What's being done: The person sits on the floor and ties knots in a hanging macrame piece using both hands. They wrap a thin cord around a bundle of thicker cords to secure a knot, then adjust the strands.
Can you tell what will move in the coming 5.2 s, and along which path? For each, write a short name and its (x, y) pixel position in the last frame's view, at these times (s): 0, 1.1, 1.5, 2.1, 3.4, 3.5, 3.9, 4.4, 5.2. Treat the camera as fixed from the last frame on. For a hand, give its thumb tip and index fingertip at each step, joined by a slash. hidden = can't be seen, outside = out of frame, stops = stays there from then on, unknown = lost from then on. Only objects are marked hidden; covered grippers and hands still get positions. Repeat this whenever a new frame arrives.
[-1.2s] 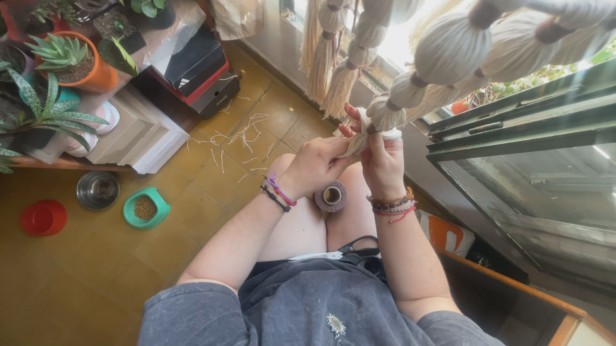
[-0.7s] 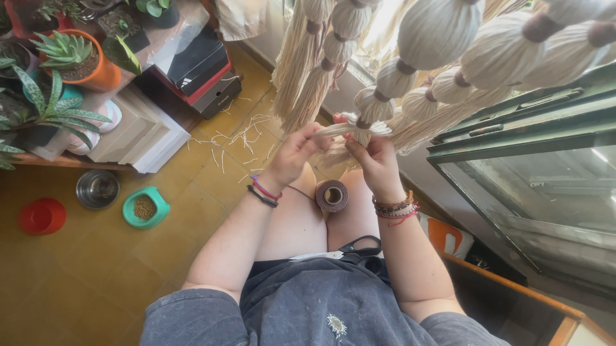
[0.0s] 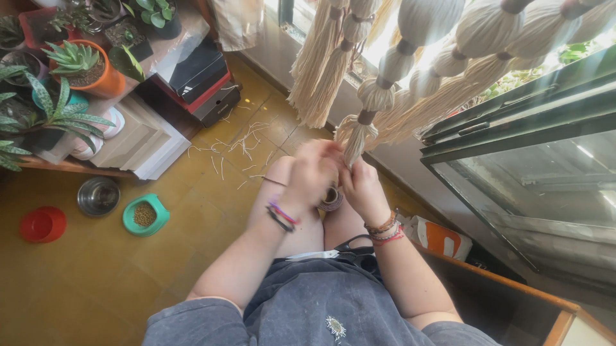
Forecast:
cream macrame hanging with tassels: (377, 94) (372, 81) (377, 73) (383, 75) (364, 64) (364, 65) (369, 70) (363, 69) (365, 65)
left hand: (337, 157)/(340, 149) (375, 118)/(391, 102) (372, 112)/(386, 107) (366, 112)/(367, 121) (352, 106)/(360, 102) (355, 109)/(360, 102) (350, 106)/(356, 109) (346, 106)/(351, 116) (347, 108)/(356, 109)
right hand: (343, 164)/(343, 174) (359, 140)/(361, 133) (358, 127)/(358, 125) (361, 135)/(361, 135) (351, 134)/(352, 134) (350, 131)/(353, 136) (351, 135)/(352, 140) (344, 132)/(347, 134) (352, 132)/(359, 132)

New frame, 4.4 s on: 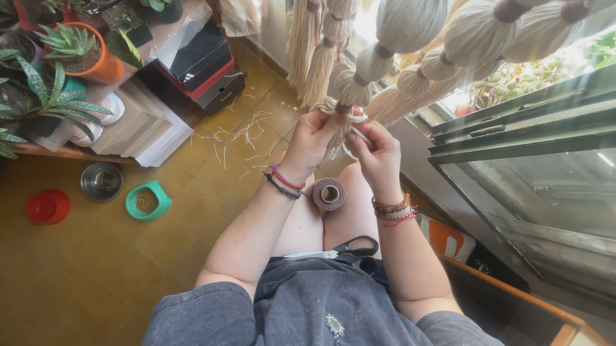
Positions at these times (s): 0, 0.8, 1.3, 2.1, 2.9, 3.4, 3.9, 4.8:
right hand: (347, 133)/(351, 135) (356, 134)/(364, 134) (345, 137)/(348, 142) (351, 136)/(357, 135) (360, 142)/(353, 147) (341, 137)/(347, 130) (351, 147)/(353, 146) (357, 145)/(358, 141)

